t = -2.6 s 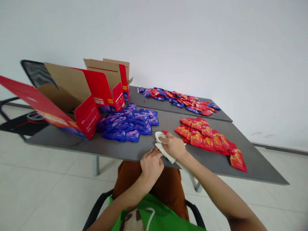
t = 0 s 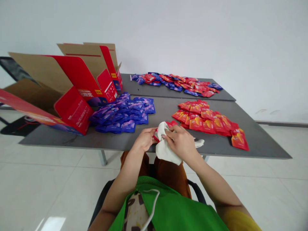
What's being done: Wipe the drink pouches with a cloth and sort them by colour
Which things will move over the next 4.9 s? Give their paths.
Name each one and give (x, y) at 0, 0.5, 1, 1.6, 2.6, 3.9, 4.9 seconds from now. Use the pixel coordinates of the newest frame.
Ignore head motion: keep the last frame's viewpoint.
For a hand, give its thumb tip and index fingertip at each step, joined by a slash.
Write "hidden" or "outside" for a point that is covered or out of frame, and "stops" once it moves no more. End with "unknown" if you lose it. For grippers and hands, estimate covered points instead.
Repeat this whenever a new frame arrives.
white cloth: (167, 146) (169, 134) (159, 152) (164, 145) (164, 149) (174, 134) (159, 142)
red drink pouch: (161, 132) (160, 136) (154, 130) (146, 122) (206, 113) (197, 104) hidden
blue drink pouch: hidden hidden hidden hidden hidden (176, 88) (156, 134)
right hand: (164, 135)/(164, 133) (170, 124)/(171, 126) (155, 139)/(153, 139) (166, 133)/(166, 130) (167, 138)/(166, 135) (174, 132)/(172, 128) (159, 132)/(163, 122)

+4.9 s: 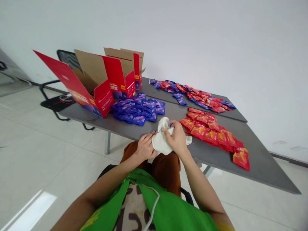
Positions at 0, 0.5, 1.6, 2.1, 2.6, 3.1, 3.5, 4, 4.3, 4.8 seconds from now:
white cloth: (163, 138) (166, 132) (163, 140) (192, 120) (156, 141) (164, 133) (154, 139) (162, 136) (160, 137) (169, 137)
blue drink pouch: (161, 132) (158, 134) (165, 131) (168, 128) (162, 126) (155, 134) (162, 128) (153, 136) (152, 135) (143, 117)
left hand: (158, 147)/(160, 138) (157, 137)/(159, 138) (156, 139)/(156, 142) (168, 136)/(162, 129) (155, 129)/(155, 132) (154, 128)/(151, 137) (152, 135)/(152, 138) (151, 132)/(152, 138) (152, 132)/(151, 138) (140, 118)/(135, 125)
right hand: (165, 129)/(170, 122) (168, 124)/(169, 124) (156, 134)/(155, 132) (200, 113)/(199, 109) (158, 134)/(157, 131) (164, 127)/(165, 123) (151, 132)/(153, 131) (161, 127)/(163, 124) (159, 129)/(161, 128) (169, 128)/(171, 126)

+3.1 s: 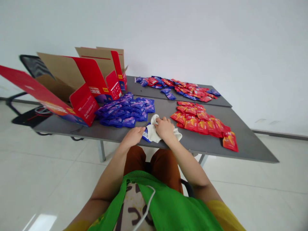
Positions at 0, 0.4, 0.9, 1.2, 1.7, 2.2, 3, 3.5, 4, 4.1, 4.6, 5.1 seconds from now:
white cloth: (156, 131) (146, 139) (154, 135) (152, 136) (161, 134) (161, 134) (165, 140) (167, 134) (166, 139) (166, 139) (164, 139) (161, 133)
blue drink pouch: (147, 134) (153, 127) (145, 136) (144, 136) (130, 119) (137, 108) hidden hidden hidden hidden hidden hidden
blue drink pouch: (166, 91) (166, 91) (166, 91) (166, 91) (166, 91) (166, 91) (166, 91) (167, 90) (168, 86) (169, 91) (155, 130) (157, 128)
left hand: (145, 129)/(143, 138) (144, 136)/(145, 139) (143, 133)/(144, 138) (143, 133)/(144, 139) (127, 121)/(123, 130) (134, 107)/(136, 111) unknown
right hand: (155, 125)/(156, 121) (142, 133)/(144, 131) (152, 126)/(153, 123) (151, 128)/(152, 127) (160, 125)/(162, 124) (160, 125)/(163, 123) (165, 131)/(164, 129) (163, 134)/(163, 131) (165, 132)/(164, 129) (165, 131)/(164, 129) (168, 129)/(169, 127) (158, 126)/(160, 125)

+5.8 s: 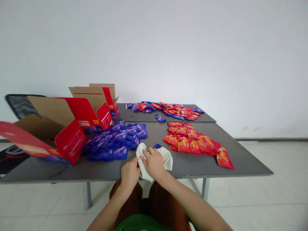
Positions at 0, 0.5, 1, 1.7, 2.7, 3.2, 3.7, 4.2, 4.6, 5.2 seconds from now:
white cloth: (149, 162) (153, 154) (154, 155) (156, 160) (161, 163) (143, 169) (144, 164) (153, 157) (152, 165) (162, 164)
blue drink pouch: (152, 151) hidden hidden (146, 159) (149, 155) (148, 154) (145, 157) (143, 160) (144, 162) (136, 159)
left hand: (138, 161)/(139, 163) (142, 160)/(141, 164) (144, 161)/(143, 164) (143, 161)/(143, 165) (139, 152)/(144, 149) (141, 157)/(142, 154) (141, 154)/(143, 152) (141, 155)/(144, 150) (141, 155)/(139, 149) (125, 152)/(127, 147)
right hand: (141, 156)/(143, 155) (148, 145)/(148, 142) (150, 147)/(151, 145) (153, 153)/(154, 151) (166, 153)/(168, 153) (140, 158)/(142, 154) (143, 153)/(144, 152) (150, 149)/(153, 148) (152, 154)/(151, 153) (162, 153)/(163, 150)

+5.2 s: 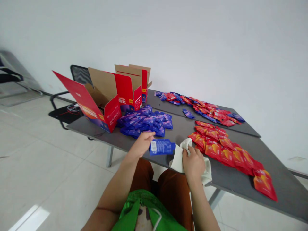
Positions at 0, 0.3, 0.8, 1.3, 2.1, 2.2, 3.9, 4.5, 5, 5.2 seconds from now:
white cloth: (184, 160) (184, 161) (184, 161) (183, 160) (184, 160) (184, 162) (179, 152) (187, 185) (205, 178) (202, 174)
blue drink pouch: (162, 147) (136, 105) (147, 121) hidden hidden hidden hidden hidden hidden hidden
blue drink pouch: (188, 114) (188, 114) (188, 114) (188, 114) hidden hidden hidden (181, 149) (184, 148) (184, 148)
left hand: (154, 137)/(156, 134) (134, 105)/(131, 93) (145, 120)/(147, 113) (166, 110)/(165, 111) (194, 119)/(197, 116) (193, 120)/(197, 117) unknown
right hand: (187, 150)/(188, 148) (186, 150)/(188, 148) (187, 150)/(188, 148) (186, 151)/(185, 149) (185, 154)/(183, 149) (186, 153)/(185, 149) (173, 149)/(176, 151) (180, 171)/(185, 173) (207, 168)/(204, 164) (204, 165)/(202, 161)

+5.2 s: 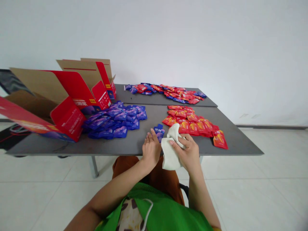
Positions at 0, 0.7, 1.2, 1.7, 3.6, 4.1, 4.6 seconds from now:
white cloth: (171, 149) (168, 148) (141, 145) (148, 146) (161, 137) (161, 140) (161, 141)
blue drink pouch: (158, 133) (153, 134) (150, 133) (155, 133) hidden (107, 117) hidden
left hand: (156, 141)/(153, 131) (143, 135)/(145, 136) (144, 139)/(144, 137) (148, 138)/(148, 138) unknown
right hand: (171, 141)/(170, 139) (167, 142)/(166, 140) (137, 140)/(141, 135) (145, 139)/(147, 138) (157, 131)/(160, 129) stops

